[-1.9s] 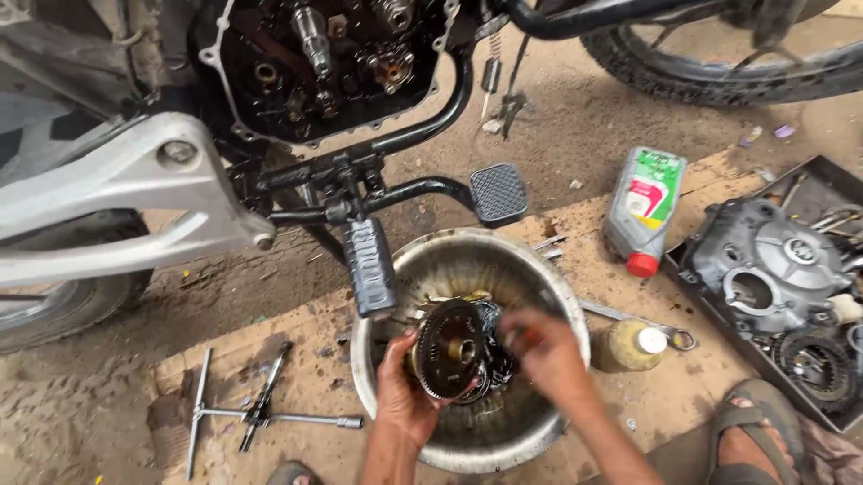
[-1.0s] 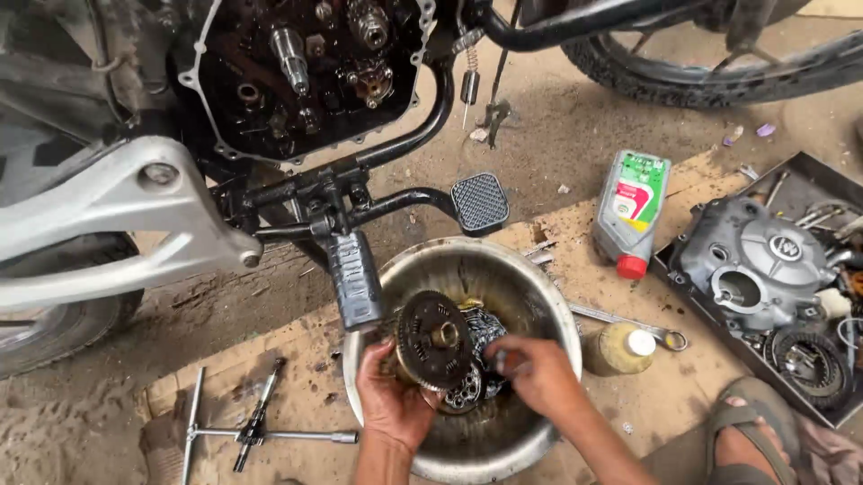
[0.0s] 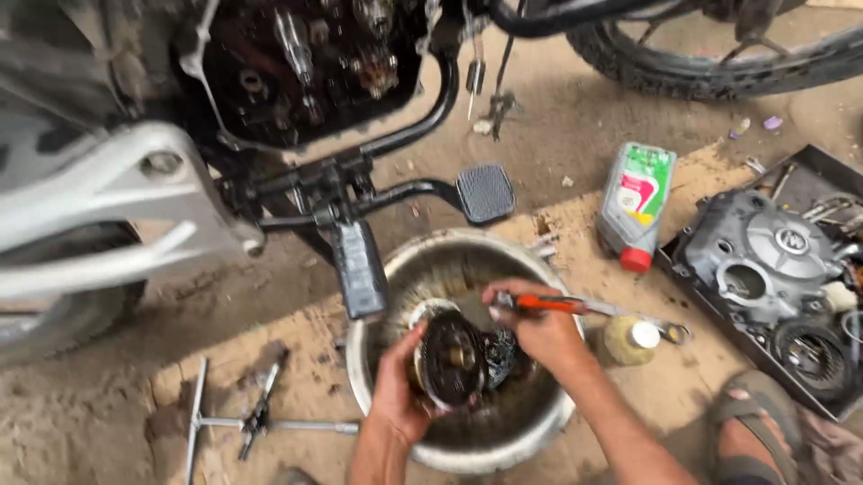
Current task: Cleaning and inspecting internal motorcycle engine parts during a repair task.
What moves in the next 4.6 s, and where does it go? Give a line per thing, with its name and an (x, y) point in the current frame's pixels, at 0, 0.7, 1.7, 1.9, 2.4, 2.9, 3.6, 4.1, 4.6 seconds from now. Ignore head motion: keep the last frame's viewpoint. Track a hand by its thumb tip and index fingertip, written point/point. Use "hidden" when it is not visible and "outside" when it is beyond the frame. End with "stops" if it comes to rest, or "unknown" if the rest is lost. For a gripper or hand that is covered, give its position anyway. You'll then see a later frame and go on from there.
orange-handled cleaning brush: (523, 302) (534, 320) (508, 331) (541, 337) (523, 380) (490, 348) (554, 295) (509, 320) (523, 327)
large geared clutch basket: (450, 358) (446, 369) (426, 337) (427, 336) (431, 363) (429, 343) (447, 374) (439, 372) (430, 371)
left hand: (416, 321)/(434, 325) (408, 340)/(440, 337) (392, 321)/(419, 316) (384, 323)/(418, 311) (380, 341)/(424, 324) (414, 318)/(393, 311) (402, 356)/(425, 348) (402, 342)/(424, 338) (386, 351)/(413, 337)
right hand: (483, 322)/(478, 307) (485, 327)/(491, 314) (462, 347)/(466, 332) (489, 351)/(496, 332) (491, 370)/(494, 362) (470, 352)/(468, 338) (491, 328)/(492, 309) (478, 329)/(472, 307) (492, 354)/(486, 334)

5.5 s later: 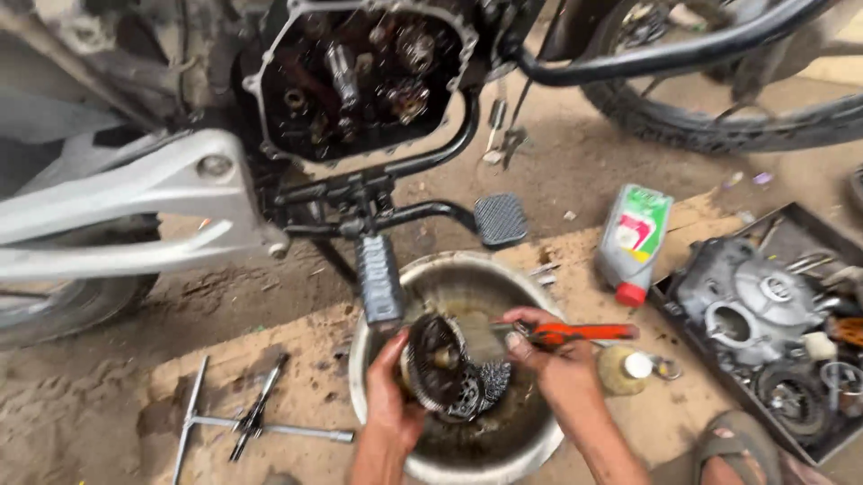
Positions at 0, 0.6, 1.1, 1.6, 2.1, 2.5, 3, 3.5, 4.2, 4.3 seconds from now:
orange-handled cleaning brush: (545, 333) (509, 379) (518, 374) (509, 374) (511, 348) (500, 370) (546, 333) (533, 333) (527, 359) (488, 355)
large geared clutch basket: (434, 361) (452, 336) (309, 371) (321, 373) stops
round perforated clutch hub: (462, 396) (462, 396) (462, 396) (462, 396) (455, 378) (459, 377) (449, 377) (450, 361) (428, 362) (430, 339)
left hand: (401, 333)/(422, 326) (480, 331)/(434, 291) (283, 356)/(303, 346) (351, 347)/(298, 333) (472, 403)/(455, 353) (463, 387)/(435, 379) (412, 346)/(445, 338) (410, 342)/(441, 333) (389, 348)/(416, 332) (397, 340)/(426, 337)
right hand: (491, 352)/(488, 333) (510, 385)/(496, 355) (507, 377)/(502, 354) (502, 377)/(493, 354) (497, 351)/(500, 325) (502, 371)/(491, 344) (505, 328)/(505, 312) (509, 332)/(504, 316) (493, 373)/(491, 356) (479, 366)/(477, 349)

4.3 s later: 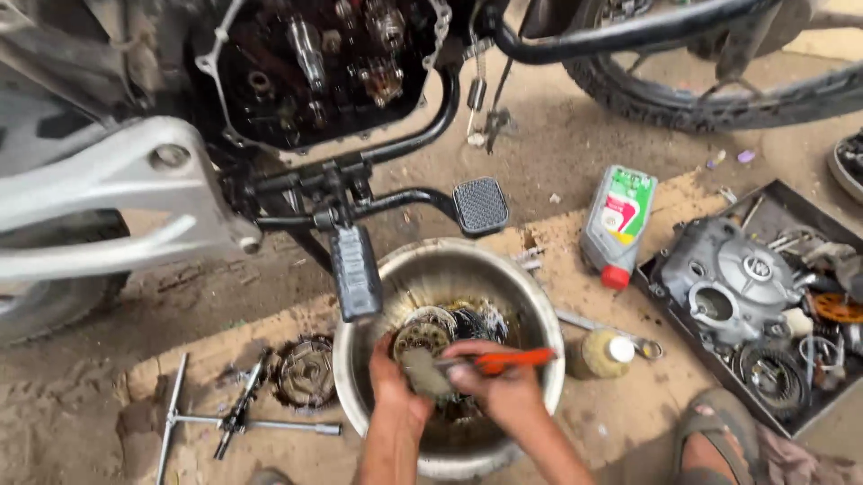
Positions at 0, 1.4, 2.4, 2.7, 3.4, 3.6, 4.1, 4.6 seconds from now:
orange-handled cleaning brush: (479, 362) (504, 331) (539, 354) (519, 342) (530, 364) (499, 366) (483, 367) (473, 388)
round perforated clutch hub: (421, 348) (437, 392) (433, 382) (442, 383) (425, 358) (432, 367) (402, 381) (397, 372)
left hand: (388, 349)/(418, 344) (386, 353)/(445, 357) (402, 360)/(430, 350) (421, 356)/(441, 352) (377, 348)/(409, 336) (394, 346)/(410, 359) (370, 351)/(406, 347) (370, 344)/(405, 330)
right hand: (470, 374)/(468, 356) (478, 322)/(474, 308) (493, 363)/(494, 343) (486, 342)/(486, 323) (510, 371)/(507, 353) (464, 364)/(467, 343) (501, 375)/(483, 379) (462, 396)/(457, 379)

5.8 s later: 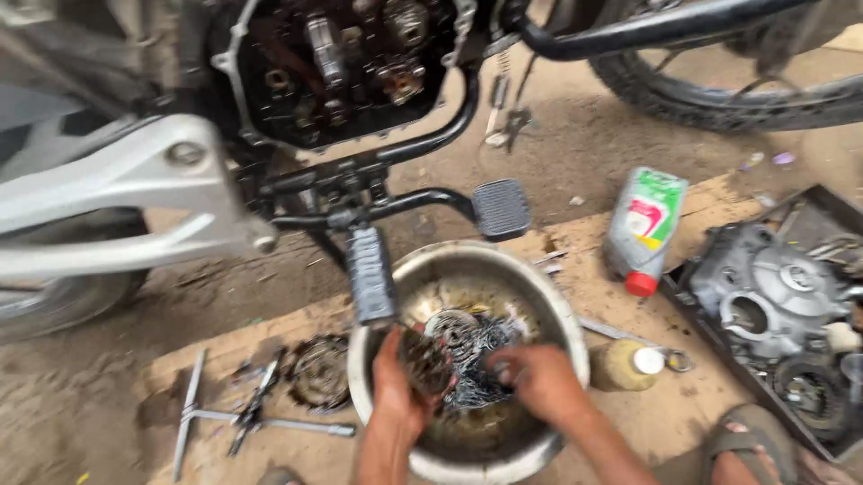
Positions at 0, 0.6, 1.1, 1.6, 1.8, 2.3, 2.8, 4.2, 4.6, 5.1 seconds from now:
orange-handled cleaning brush: (502, 370) (502, 374) (489, 358) (510, 322) (519, 325) (490, 373) (488, 328) (500, 373) (507, 363) (509, 366)
round perforated clutch hub: (426, 361) (437, 360) (435, 350) (448, 377) (450, 365) (448, 350) (445, 370) (448, 363) (456, 361) (452, 378)
left hand: (393, 329)/(423, 328) (408, 331)/(440, 323) (402, 325)/(428, 312) (421, 342)/(435, 342) (430, 332)/(436, 333) (427, 308)/(436, 316) (412, 326)/(413, 329) (417, 331)/(442, 324) (432, 336)/(452, 327) (434, 343)/(452, 341)
right hand: (515, 376)/(492, 361) (508, 386)/(496, 373) (458, 366)/(457, 345) (495, 347)/(485, 324) (492, 348)/(489, 325) (509, 384)/(504, 377) (458, 352)/(457, 331) (475, 380)/(471, 361) (483, 378)/(478, 359) (492, 383)/(483, 365)

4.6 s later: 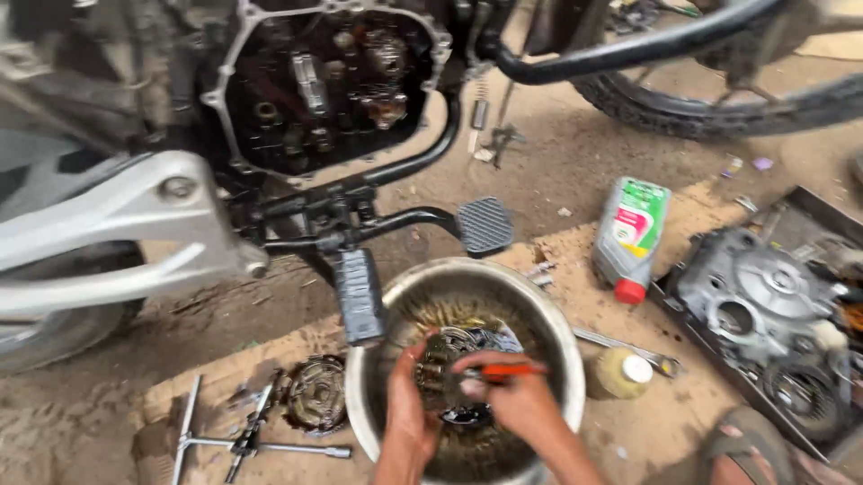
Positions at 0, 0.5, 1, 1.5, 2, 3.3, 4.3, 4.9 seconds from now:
orange-handled cleaning brush: (488, 373) (489, 375) (494, 341) (489, 388) (509, 371) (499, 384) (486, 378) (485, 356)
round perforated clutch hub: (437, 373) (433, 390) (424, 387) (435, 386) (340, 371) (309, 388) stops
silver-rimmed clutch pressure plate: (457, 346) (457, 346) (457, 346) (457, 346) (457, 346) (454, 374) (435, 374) (427, 383)
left hand: (413, 349)/(433, 339) (415, 356)/(433, 353) (408, 354)/(431, 358) (419, 337)/(437, 327) (305, 359)/(323, 342) (456, 410)/(419, 341) (395, 328)/(419, 334) (395, 348)/(413, 348)
right hand: (465, 388)/(459, 370) (473, 394)/(465, 376) (484, 355)/(477, 339) (471, 406)/(469, 383) (498, 380)/(495, 359) (495, 387)/(492, 368) (488, 378)/(472, 370) (466, 366)/(461, 350)

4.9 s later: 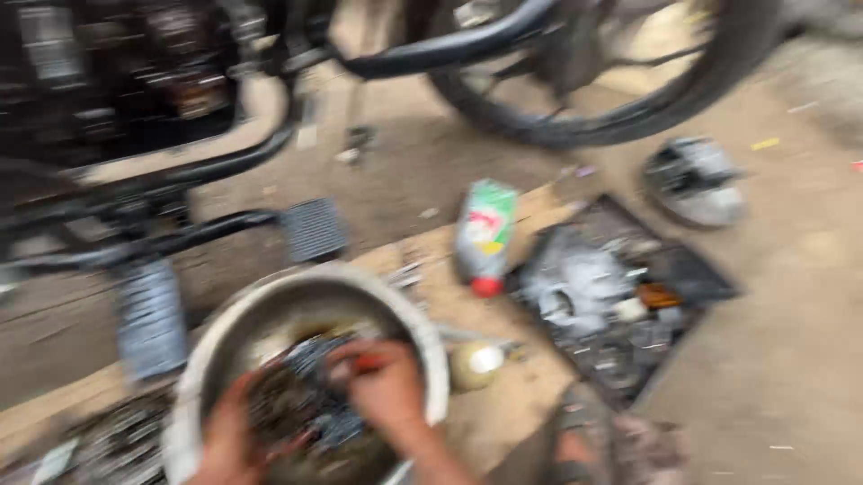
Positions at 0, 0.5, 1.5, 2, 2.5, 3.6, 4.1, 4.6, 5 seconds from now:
orange-handled cleaning brush: (359, 365) (369, 348) (343, 383) (337, 377) (347, 370) (384, 380) (352, 345) (363, 385) (340, 353)
silver-rimmed clutch pressure plate: (279, 407) (287, 401) (285, 377) (279, 384) (290, 399) (269, 383) (295, 412) (294, 375) (305, 383)
left hand: (257, 369)/(283, 366) (263, 363)/(286, 362) (240, 341)/(280, 344) (253, 354)/(281, 347) (264, 365)/(293, 360) (217, 374)/(246, 347) (252, 391)/(286, 374) (253, 359)/(290, 356) (267, 362)/(301, 354)
right hand: (337, 378)/(333, 362) (354, 368)/(348, 355) (320, 390)/(322, 374) (314, 384)/(313, 365) (324, 395)/(320, 376) (348, 387)/(344, 372) (330, 363)/(331, 351) (370, 403)/(350, 373) (319, 359)/(315, 341)

